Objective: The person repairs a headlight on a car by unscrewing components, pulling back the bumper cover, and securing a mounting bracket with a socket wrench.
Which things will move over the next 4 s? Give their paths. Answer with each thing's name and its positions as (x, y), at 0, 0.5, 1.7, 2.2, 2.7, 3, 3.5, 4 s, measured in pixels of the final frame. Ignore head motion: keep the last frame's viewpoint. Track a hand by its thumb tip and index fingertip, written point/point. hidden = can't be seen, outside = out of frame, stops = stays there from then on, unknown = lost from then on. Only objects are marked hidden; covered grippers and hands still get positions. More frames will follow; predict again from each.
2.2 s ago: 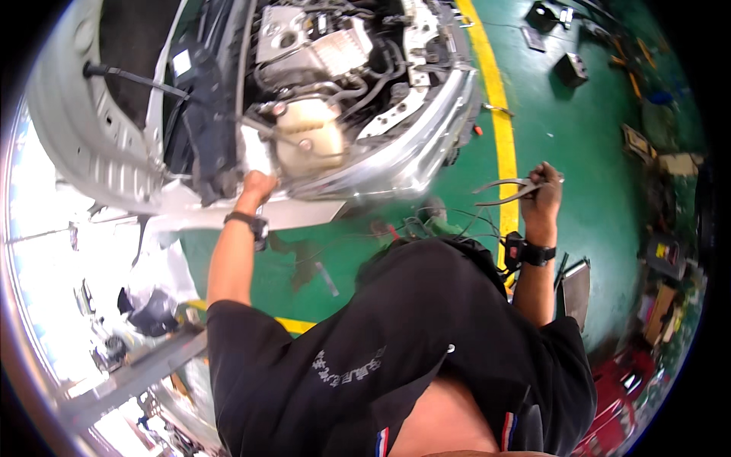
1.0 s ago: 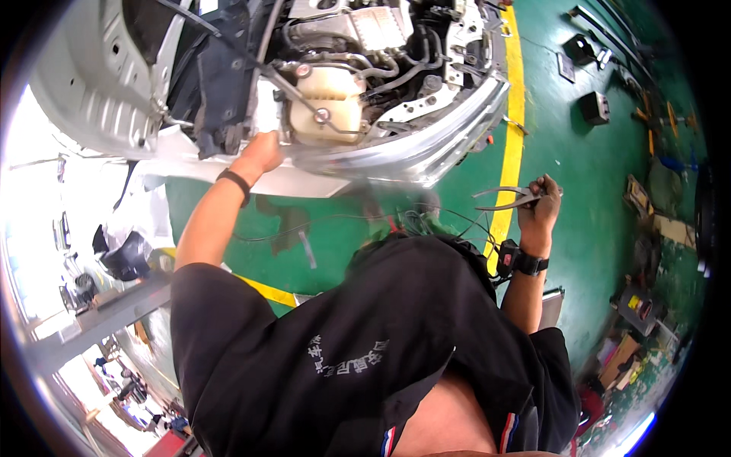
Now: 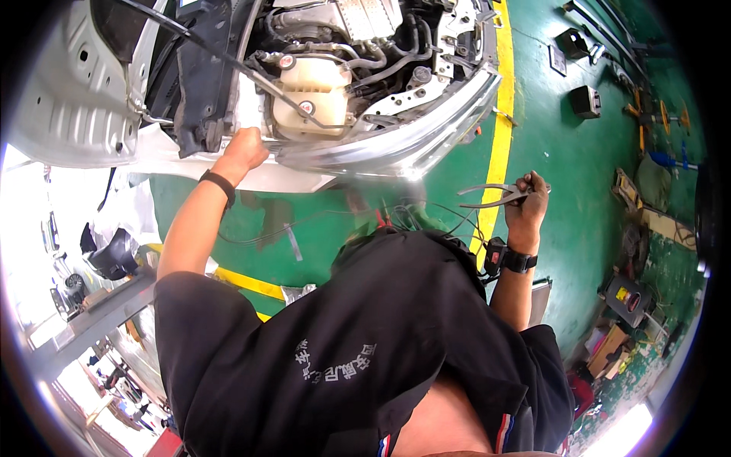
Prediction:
silver slip-joint pliers: (503, 194) (508, 190) (500, 182) (415, 215) (315, 279) (346, 277) (371, 276) (397, 225)
ratchet wrench with black handle: hidden hidden (245, 200) (275, 257) (303, 265) (343, 257) (385, 255) (384, 235)
long silver socket: hidden hidden (239, 172) (283, 245) (305, 234) (348, 234) (392, 245) hidden
left hand: (256, 146)/(254, 143) (256, 144)/(256, 145) (246, 177)/(244, 176) (286, 249)/(283, 241) (295, 256)/(300, 229) (290, 216)/(289, 196) (265, 133)/(265, 131) (252, 120)/(251, 110)
right hand: (535, 172)/(531, 178) (540, 164)/(535, 172) (520, 149)/(518, 158) (425, 185)/(422, 197) (300, 280)/(308, 266) (338, 274)/(343, 274) (382, 254)/(377, 260) (402, 214)/(398, 216)

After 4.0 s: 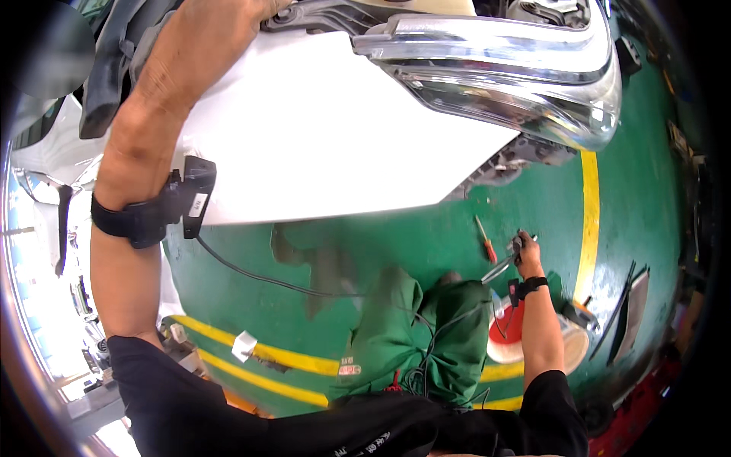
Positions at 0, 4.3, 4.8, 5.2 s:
ratchet wrench with black handle: (500, 267) hidden (524, 228) (525, 258)
long silver socket: hidden (495, 211) (538, 204) (519, 222)
right hand: (520, 230)/(515, 234) (496, 216)/(502, 211) (543, 214)/(543, 206) (535, 225)/(532, 221)

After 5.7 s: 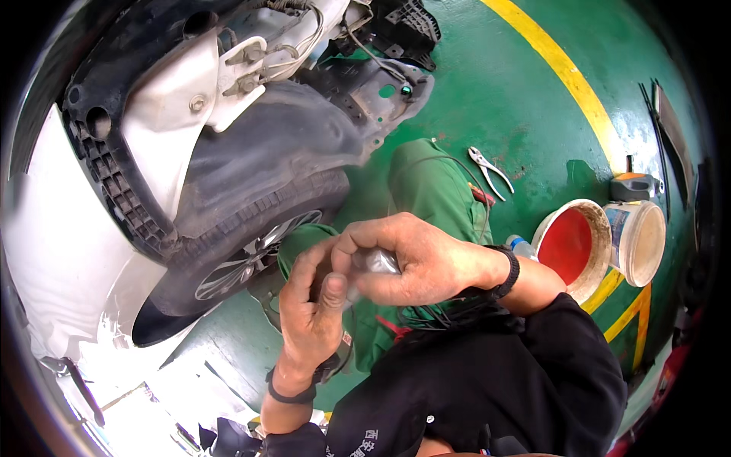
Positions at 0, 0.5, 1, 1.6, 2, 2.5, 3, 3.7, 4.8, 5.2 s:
ratchet wrench with black handle: (380, 263) (357, 290) (350, 274) (349, 283) (391, 277) (487, 146) (501, 190) stops
long silver socket: (359, 265) (330, 291) (327, 271) (337, 249) (343, 237) (348, 267) (359, 273) (377, 258) (381, 255) (385, 252)
small metal bolt: hidden hidden hidden hidden hidden (321, 230) (327, 225) (346, 218) (359, 261) (360, 261)
left hand: (352, 277)/(340, 244) (341, 284)/(331, 280) (307, 252)/(321, 255) (309, 237)/(325, 250) (312, 217)/(327, 223) (316, 233)/(331, 238) (320, 232)/(333, 236) (344, 224)/(347, 225) (356, 262)/(350, 259) (361, 261)/(356, 263)
right hand: (363, 286)/(350, 272) (350, 296)/(345, 275) (342, 290)/(338, 260) (360, 281)/(330, 268) (404, 271)/(380, 258) (486, 144)/(484, 130) (495, 142)/(497, 134) (375, 271)/(369, 245) (392, 253)/(386, 243) (396, 253)/(388, 244)

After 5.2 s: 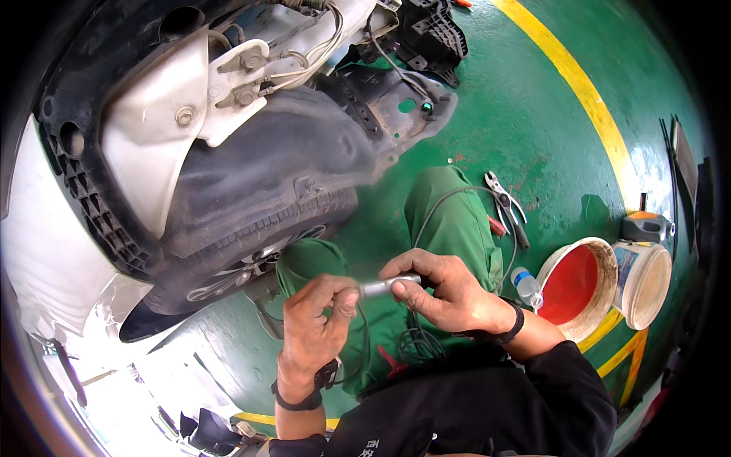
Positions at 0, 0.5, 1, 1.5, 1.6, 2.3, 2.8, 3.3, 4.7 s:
long silver socket: (386, 286) (387, 275) (342, 286) (150, 315) (132, 308) (130, 327) (134, 321) (192, 315) (292, 119)
left hand: (360, 292)/(354, 292) (349, 276)/(342, 283) (307, 272)/(313, 256) (114, 296)/(122, 286) (88, 300)/(97, 285) (77, 293)/(85, 284) (80, 280)/(85, 266) (136, 281)/(159, 251) (234, 45)/(290, 41)
right hand: (397, 289)/(390, 277) (396, 282)/(388, 267) (347, 302)/(357, 267) (263, 28)/(265, 18) (251, 22)/(237, 15) (209, 5)/(187, 22) outside/(209, 6) (218, 2)/(215, 5) (308, 171)/(331, 105)

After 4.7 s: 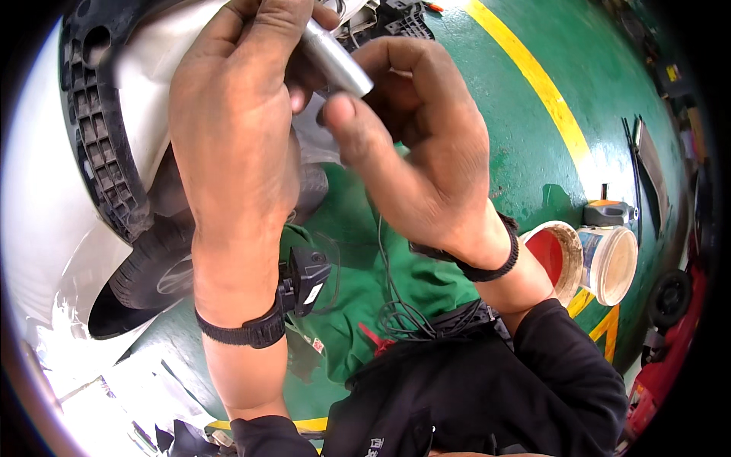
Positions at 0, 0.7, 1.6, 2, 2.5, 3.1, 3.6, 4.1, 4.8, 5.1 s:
long silver socket: (335, 59) outside outside outside outside outside outside outside outside outside
left hand: outside outside outside outside outside outside (272, 128)/(301, 110) (233, 229)/(241, 212) (160, 215)/(148, 212) (157, 215)/(145, 212)
right hand: (336, 113)/(359, 60) (314, 33)/outside (314, 14)/outside (328, 2)/outside outside outside outside outside outside outside

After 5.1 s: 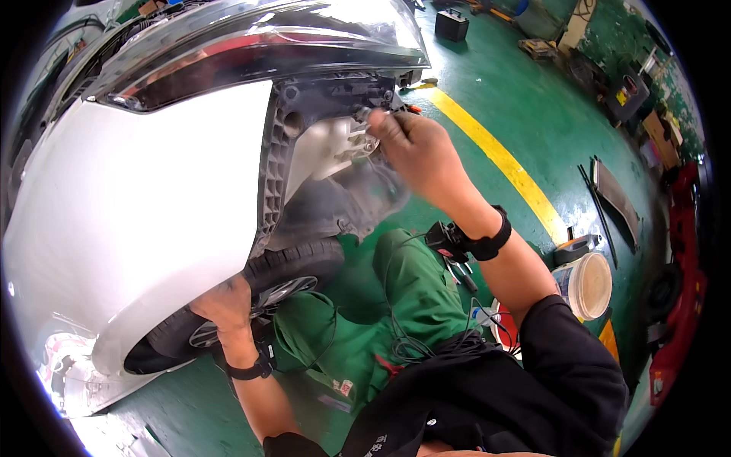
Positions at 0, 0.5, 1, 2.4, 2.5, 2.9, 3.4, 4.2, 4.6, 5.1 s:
ratchet wrench with black handle: (466, 280) (466, 280) (466, 280) (466, 280) (466, 280) (466, 280) (466, 280) (466, 280) (453, 260) (451, 262)
long silver socket: (367, 115) (379, 121) (382, 118) (372, 118) (373, 117) (371, 117) (367, 124) hidden hidden (365, 129)
left hand: (226, 258)/(215, 254) (223, 263)/(214, 256) (226, 260)/(218, 255) (231, 261)/(222, 255) (230, 262)/(221, 257) (226, 262)/(217, 254) (305, 264)/(297, 259) (366, 119)/(378, 99) (346, 119)/(363, 97) (345, 127)/(377, 105)
right hand: (376, 123)/(388, 130) (380, 132)/(393, 124) (380, 122)/(394, 122) (382, 115)/(385, 136) (374, 121)/(390, 132) (376, 109)/(377, 136) (368, 115)/(371, 138) (454, 214)/(454, 220) (453, 261)/(456, 259) (452, 264)/(457, 259)

